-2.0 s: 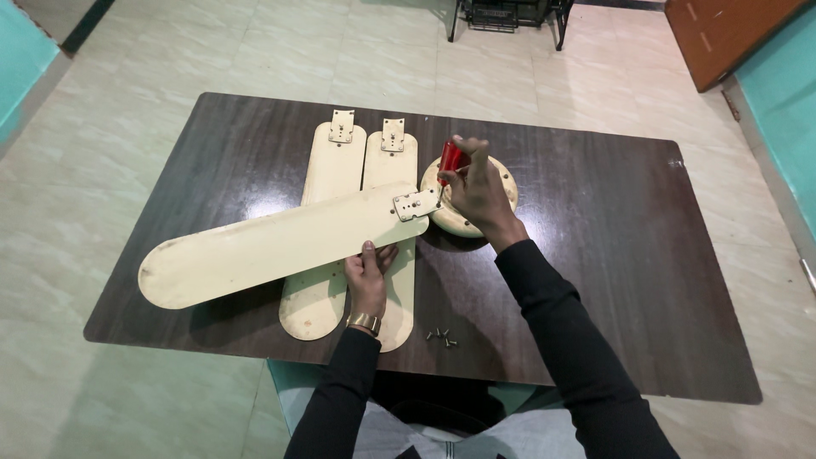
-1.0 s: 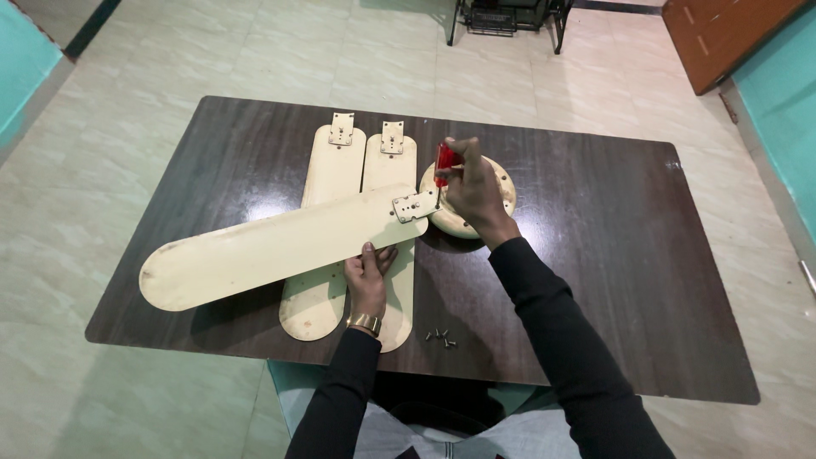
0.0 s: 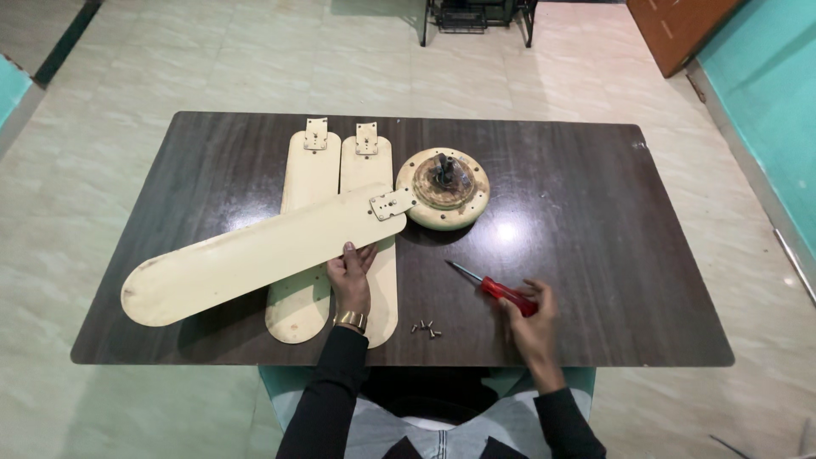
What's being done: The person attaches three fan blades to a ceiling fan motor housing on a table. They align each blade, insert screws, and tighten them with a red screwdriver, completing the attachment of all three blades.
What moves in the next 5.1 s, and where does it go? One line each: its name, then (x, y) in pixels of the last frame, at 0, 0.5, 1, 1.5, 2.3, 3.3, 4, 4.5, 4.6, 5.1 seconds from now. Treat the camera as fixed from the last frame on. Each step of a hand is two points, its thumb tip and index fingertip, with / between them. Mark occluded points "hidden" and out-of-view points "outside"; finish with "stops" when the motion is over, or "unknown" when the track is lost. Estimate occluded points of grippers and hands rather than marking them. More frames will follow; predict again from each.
red-handled screwdriver: (492, 288) (458, 268) stops
small metal screw: (436, 333) (436, 333) (447, 236) hidden hidden hidden hidden hidden hidden hidden
right hand: (504, 299)/(526, 281) (442, 339)/(440, 333) (453, 240)/(453, 232) (408, 187)/(407, 188) (402, 187)/(401, 187) (399, 187)/(404, 184) (408, 185)/(408, 174) (403, 185)/(406, 178) (404, 185)/(407, 180) (405, 190)/(398, 179)

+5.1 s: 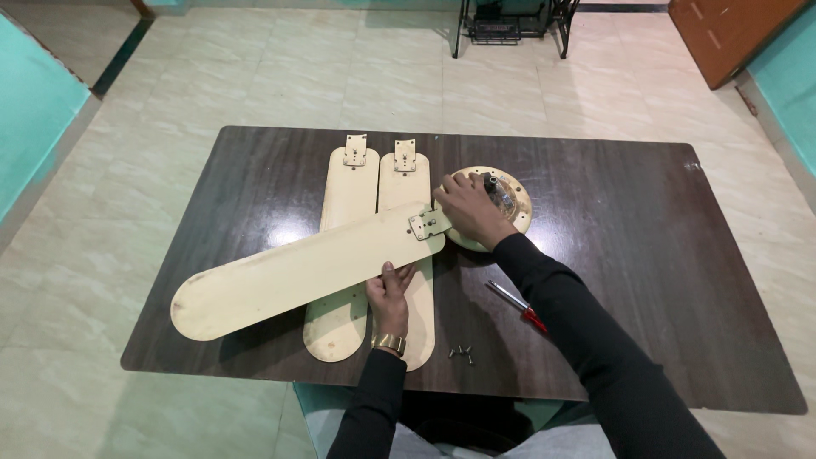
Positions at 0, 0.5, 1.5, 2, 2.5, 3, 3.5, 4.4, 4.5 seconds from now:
red-handled screwdriver: (527, 312) (527, 312) (527, 312) (527, 312) (544, 306) (492, 178) (463, 173) stops
right hand: (445, 209)/(439, 198) (439, 208)/(446, 197) (439, 205)/(447, 202) (534, 285)/(544, 270) (566, 319)/(574, 307) (494, 177)/(520, 141) (468, 171)/(477, 141) (460, 170)/(464, 138) (461, 173)/(465, 141)

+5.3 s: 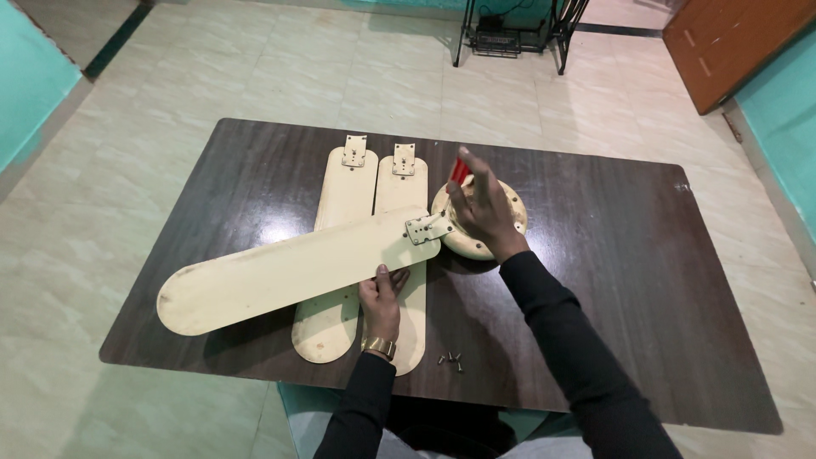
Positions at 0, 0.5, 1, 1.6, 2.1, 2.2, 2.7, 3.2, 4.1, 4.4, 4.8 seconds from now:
left hand: (380, 267)/(392, 266) (380, 271)/(387, 262) (383, 292)/(381, 276) (459, 325)/(461, 298) (433, 322)/(451, 296) stops
right hand: (452, 187)/(467, 156) (444, 179)/(449, 147) (443, 180)/(457, 152) (443, 175)/(454, 149) (444, 179)/(456, 151) (450, 176)/(457, 150) (441, 175)/(453, 156) (448, 174)/(455, 153) (438, 180)/(455, 156) (441, 177)/(458, 158) (443, 172)/(456, 156)

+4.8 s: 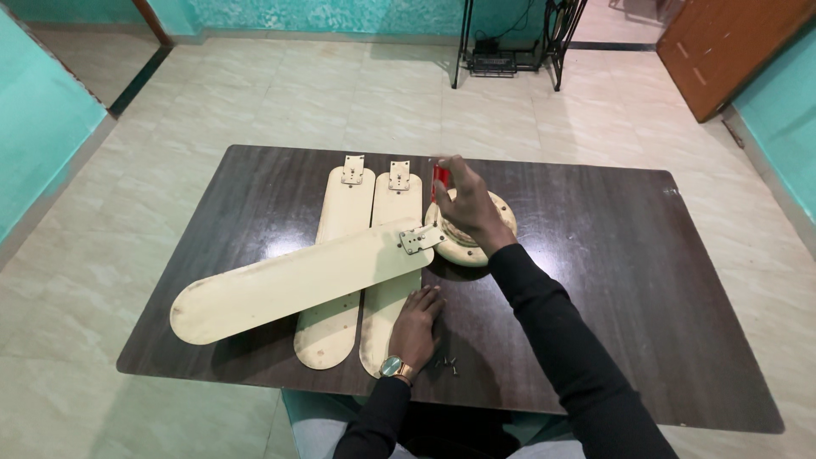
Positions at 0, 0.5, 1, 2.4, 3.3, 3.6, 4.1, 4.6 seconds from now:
red-handled screwdriver: (439, 186) (438, 185) (436, 187) (524, 337) (526, 337) (521, 330) stops
cream fan blade: (305, 279) (305, 279) (305, 279) (305, 279) (305, 279) (305, 279) (304, 261) (321, 200)
left hand: (433, 328)/(444, 302) (433, 326)/(445, 300) (438, 318)/(445, 301) (426, 317)/(429, 305) (335, 327)/(303, 320) (308, 325)/(288, 315) (302, 289)/(298, 285) (393, 258)/(367, 240)
right hand: (430, 181)/(442, 166) (432, 181)/(444, 168) (430, 183)/(436, 165) (533, 359)/(546, 352) (527, 349)/(544, 338) (491, 264)/(514, 237) (470, 222)/(479, 198) (468, 227)/(479, 205)

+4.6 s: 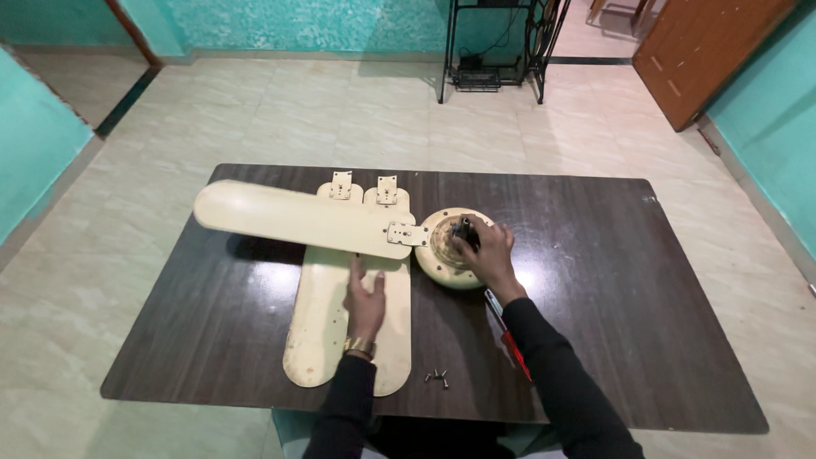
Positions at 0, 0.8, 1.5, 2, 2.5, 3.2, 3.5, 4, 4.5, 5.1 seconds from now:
cream fan blade: (309, 219) (424, 156) (458, 154) stops
round fan motor housing: (458, 247) (461, 265) stops
left hand: (382, 274)/(356, 257) (436, 265)/(427, 249) (436, 252)/(422, 235) (438, 248)/(422, 232) (439, 247)/(422, 231) (439, 248)/(423, 230) (439, 247)/(424, 230) (438, 249)/(423, 232) (383, 300)/(371, 283) (377, 363)/(358, 339)
right hand: (454, 241)/(465, 219) (451, 259)/(469, 234) (486, 254)/(492, 241) (487, 248)/(492, 235) (488, 248)/(492, 235) (489, 249)/(493, 235) (488, 252)/(493, 238) (489, 249)/(493, 235) (490, 305)/(500, 287) (395, 407)/(390, 375)

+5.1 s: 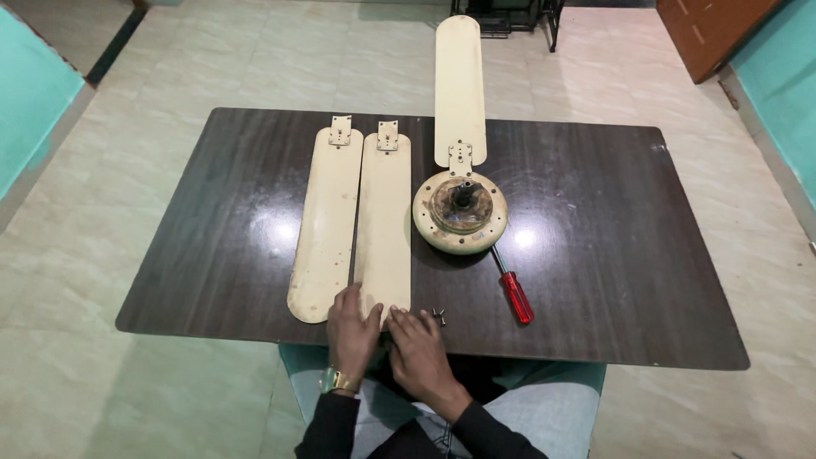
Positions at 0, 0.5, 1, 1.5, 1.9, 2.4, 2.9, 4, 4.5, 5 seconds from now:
cream fan blade: (384, 226) (382, 226) (382, 225) (373, 216) (434, 230) (454, 261) (422, 267) (433, 266) (442, 262) (460, 303)
left hand: (377, 305)/(358, 282) (381, 288)/(355, 270) (372, 275)/(344, 268) (348, 270)/(358, 266) (344, 289)/(352, 280) (356, 284)/(366, 268) (362, 276)/(362, 262) (364, 276)/(367, 263) (353, 272)/(362, 258) (329, 281)/(349, 254)
right hand: (395, 345)/(390, 316) (395, 351)/(390, 320) (391, 340)/(405, 309) (397, 327)/(411, 294) (523, 241)/(495, 221) (520, 278)/(516, 266) (530, 290)/(511, 278) (534, 285)/(522, 267) (545, 284)/(525, 268) (554, 279)/(549, 282)

